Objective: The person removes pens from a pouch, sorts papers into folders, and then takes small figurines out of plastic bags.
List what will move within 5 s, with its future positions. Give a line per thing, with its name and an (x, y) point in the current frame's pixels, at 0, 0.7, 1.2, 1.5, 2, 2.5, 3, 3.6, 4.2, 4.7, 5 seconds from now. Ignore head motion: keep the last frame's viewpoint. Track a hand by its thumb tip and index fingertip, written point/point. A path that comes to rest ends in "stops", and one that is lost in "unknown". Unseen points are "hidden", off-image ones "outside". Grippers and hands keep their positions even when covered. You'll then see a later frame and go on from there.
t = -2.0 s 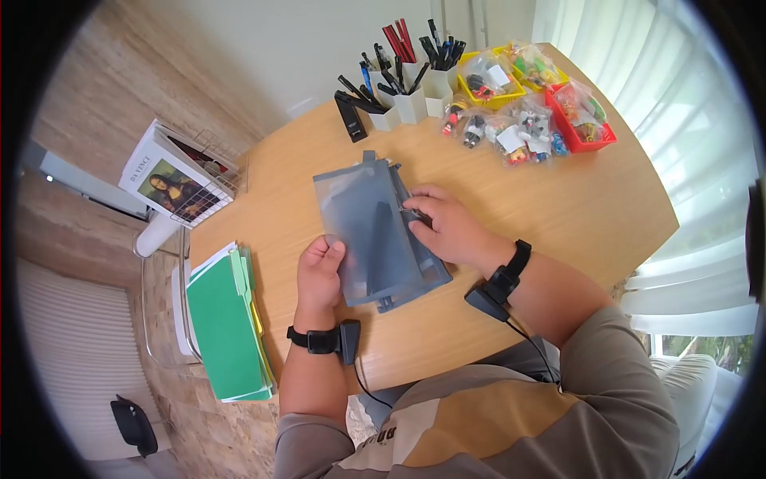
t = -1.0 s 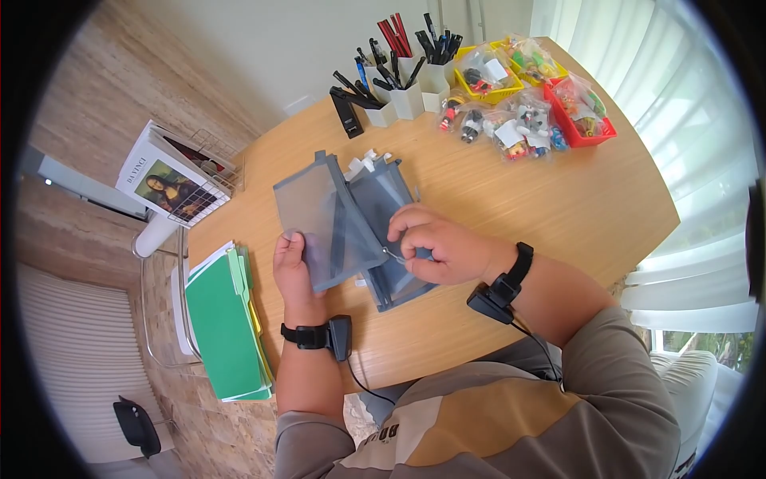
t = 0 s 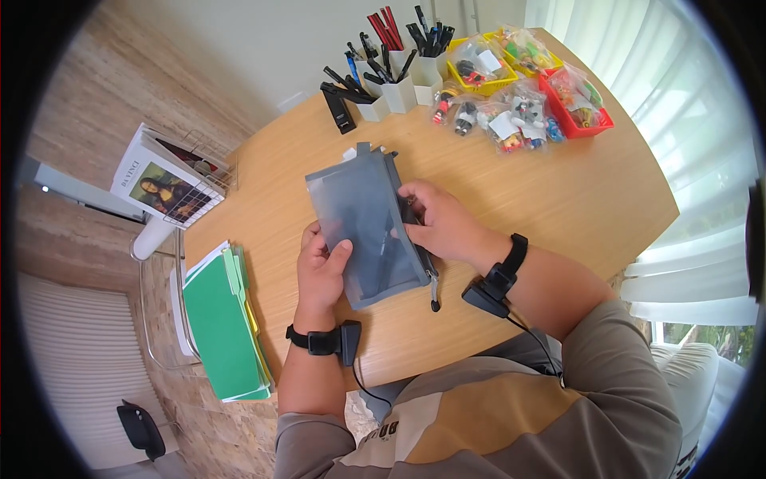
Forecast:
stack of grey mesh zipper pouches: (365, 230) (359, 231) (341, 226) (345, 231) (329, 225) (329, 227) (329, 228) (331, 228) (339, 241) (310, 223) (332, 237)
bunch of black pens: hidden hidden hidden (319, 266) (322, 260) (315, 257) (361, 197) (352, 213) stops
left hand: (347, 239)/(345, 224) (345, 242)/(348, 232) (322, 240)/(326, 229) (332, 250)/(333, 234) (320, 242)/(316, 227) (316, 241)/(316, 230) (316, 242)/(314, 231) (316, 244)/(315, 235) (319, 250)/(319, 244) (289, 241)/(290, 231) (310, 253)/(309, 244)
right hand: (398, 229)/(400, 199) (402, 222)/(393, 200) (405, 223)/(389, 191) (403, 228)/(393, 189) (402, 233)/(395, 204) (414, 218)/(403, 207) (446, 185)/(450, 176) (426, 210)/(426, 205) (398, 244)/(379, 218) (399, 259)/(390, 248) (395, 252)/(380, 231)

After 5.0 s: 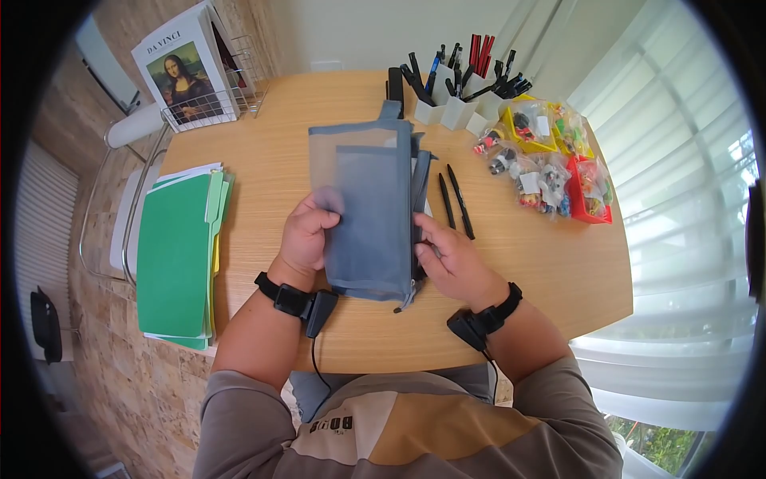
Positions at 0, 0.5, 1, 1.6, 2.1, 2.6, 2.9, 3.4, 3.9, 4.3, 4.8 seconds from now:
stack of grey mesh zipper pouches: (364, 208) (379, 207) (393, 220) (340, 179) (344, 191) (368, 208) (369, 209) (372, 215) (339, 186) (365, 206) (378, 210)
bunch of black pens: (455, 200) (455, 200) (455, 200) (456, 204) (454, 200) (470, 193) stops
left hand: (334, 214)/(338, 205) (356, 215)/(355, 205) (363, 219)/(366, 198) (319, 188)/(321, 179) (322, 198)/(327, 175) (343, 213)/(349, 192) (344, 215)/(349, 192) (351, 222)/(355, 196) (318, 193)/(320, 167) (342, 212)/(351, 181) (354, 214)/(361, 196)
right hand: (417, 249)/(411, 224) (425, 237)/(414, 220) (410, 271)/(396, 250) (454, 211)/(450, 201) (461, 213)/(468, 201) (429, 238)/(433, 214) (427, 246)/(432, 230) (431, 233)/(433, 204) (422, 263)/(409, 244) (415, 253)/(408, 224) (441, 224)/(444, 193)

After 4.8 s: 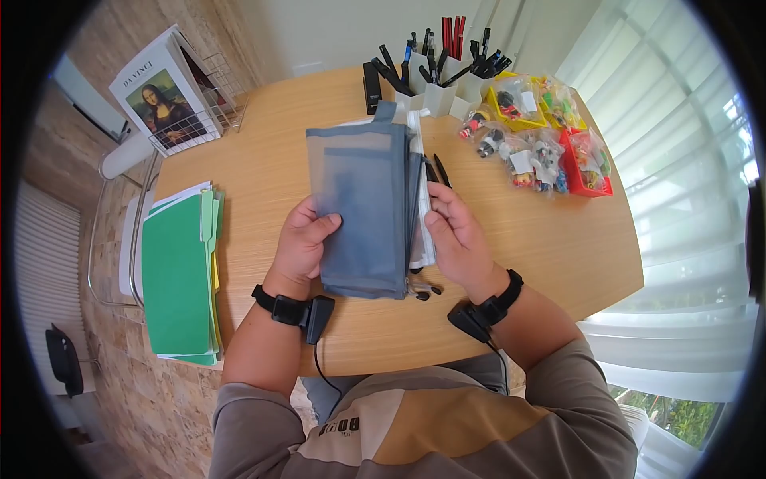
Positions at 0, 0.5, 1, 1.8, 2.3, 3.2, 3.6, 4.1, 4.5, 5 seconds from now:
stack of grey mesh zipper pouches: (360, 210) (357, 208) (364, 219) (349, 207) (356, 213) (343, 207) (341, 205) (324, 195) (341, 203) (343, 204)
bunch of black pens: (438, 172) (438, 172) (438, 172) (439, 197) (440, 196) (452, 183) (461, 191) stops
left hand: (338, 217)/(344, 197) (336, 214)/(338, 194) (342, 222)/(349, 191) (329, 206)/(329, 186) (334, 215)/(333, 195) (325, 219)/(331, 187) (327, 217)/(327, 182) (304, 206)/(301, 177) (328, 218)/(328, 182) (335, 220)/(333, 186)
right hand: (427, 217)/(426, 184) (424, 219)/(421, 191) (420, 224)/(407, 205) (454, 191)/(458, 183) (444, 213)/(454, 199) (437, 211)/(440, 191) (416, 236)/(410, 211) (412, 248)/(403, 231) (420, 233)/(421, 191) (408, 258)/(400, 241)

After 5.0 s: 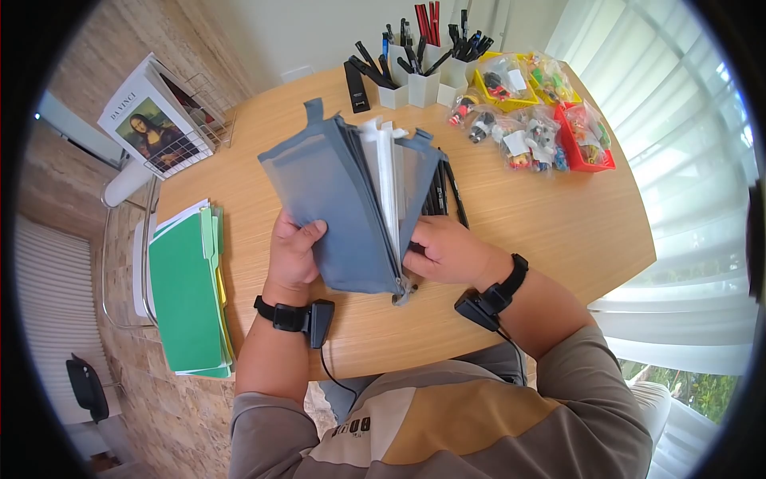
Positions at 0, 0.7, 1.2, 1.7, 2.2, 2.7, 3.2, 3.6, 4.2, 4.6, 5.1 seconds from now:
stack of grey mesh zipper pouches: (333, 208) (307, 200) (335, 202) (347, 209) (312, 209) (316, 207) (323, 210) (331, 210) (350, 225) (297, 196) (296, 209)
bunch of black pens: (444, 192) (433, 194) (426, 184) (420, 184) (420, 179) (431, 185) (431, 185) (431, 185) (431, 185) (420, 189) (425, 182)
left hand: (326, 225)/(322, 191) (286, 207)/(280, 184) (318, 212)/(313, 191) (335, 219)/(333, 194) (297, 229)/(296, 188) (308, 223)/(306, 187) (313, 219)/(310, 189) (311, 223)/(313, 190) (326, 232)/(334, 204) (284, 211)/(278, 181) (300, 242)/(276, 208)
right hand: (403, 256)/(394, 239) (449, 176)/(452, 165) (429, 214)/(434, 200) (418, 231)/(414, 212) (413, 225)/(409, 198) (404, 241)/(390, 213) (406, 250)/(386, 214) (405, 246)/(390, 202) (401, 264)/(386, 251) (429, 215)/(428, 198) (406, 239)/(416, 182)

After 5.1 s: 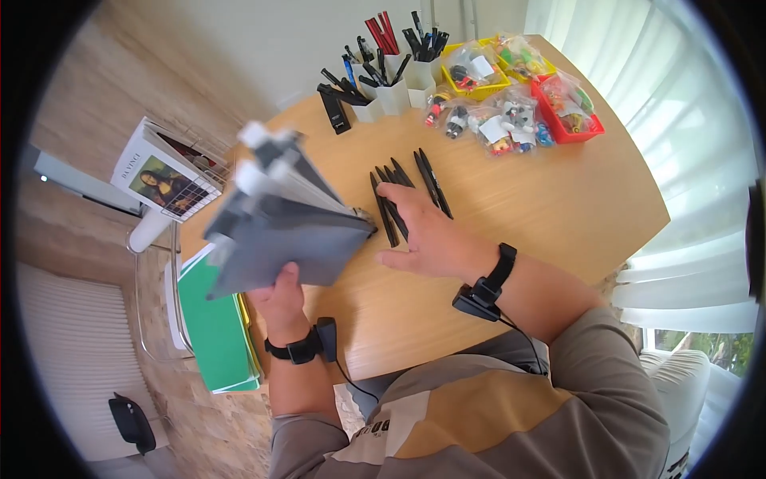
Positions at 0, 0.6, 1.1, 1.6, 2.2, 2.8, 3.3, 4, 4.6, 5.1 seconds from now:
stack of grey mesh zipper pouches: (287, 234) (247, 188) (260, 146) (259, 139) (245, 147) stops
bunch of black pens: (402, 193) (402, 193) (402, 179) (398, 179) (404, 175) (393, 187) (376, 225) (373, 230) (381, 216) hidden
green file folder: (215, 323) (215, 323) (215, 323) (215, 323) (215, 323) (215, 323) (215, 323) (213, 336) (329, 287) (339, 252)
left hand: (291, 261)/(267, 236) (256, 217)/(235, 195) (248, 160)/(243, 151) (243, 149)/(231, 141) (345, 215)/(344, 206) (339, 225)/(341, 218) (294, 335)/(281, 328) (244, 360)/(247, 368) (399, 350)/(391, 341) (270, 276)/(292, 259)
right hand: (386, 244)/(385, 191) (390, 240)/(386, 204) (409, 229)/(405, 196) (412, 225)/(407, 191) (419, 217)/(416, 193) (412, 216)/(410, 186) (388, 259)/(380, 218) (388, 245)/(382, 214) (377, 268)/(359, 254) (398, 222)/(374, 228)

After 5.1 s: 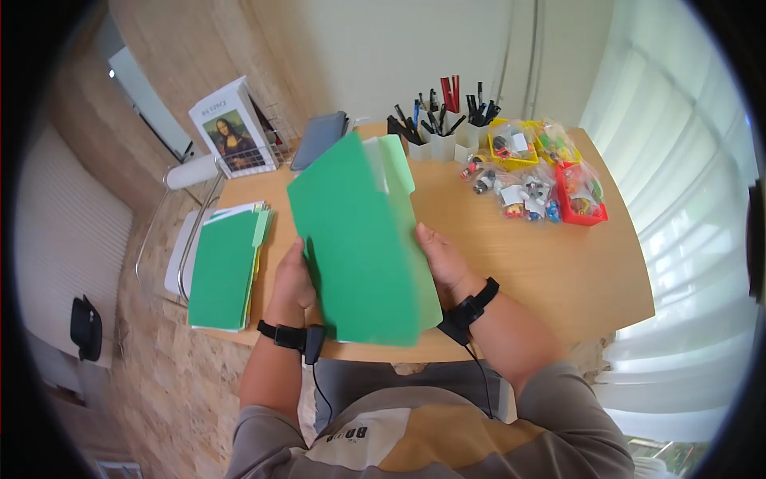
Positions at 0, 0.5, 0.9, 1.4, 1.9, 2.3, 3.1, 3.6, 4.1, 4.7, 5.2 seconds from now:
green file folder: (359, 242) (352, 241) (349, 241) (357, 242) (356, 225) (362, 228) (369, 232) (374, 235) (378, 237) (382, 238) (384, 238)
white sheet of paper: (376, 165) (378, 202) (380, 231) (397, 240) (390, 219) (588, 278) (616, 289) (617, 292) (606, 284) (629, 276) (629, 276)
left hand: (300, 236)/(320, 234) (310, 234)/(333, 230) (314, 233)/(336, 228) (313, 233)/(333, 227) (301, 233)/(323, 224) (297, 239)/(317, 228) (300, 242)/(316, 233) stops
right hand: (413, 228)/(393, 230) (400, 242)/(395, 232) (414, 245)/(393, 232) (404, 244)/(392, 233) (426, 242)/(413, 223) (618, 297)/(610, 283) (639, 292)/(648, 285) (631, 298)/(633, 280) (615, 269)/(622, 249) (570, 225)/(581, 209) (575, 211)/(586, 210)

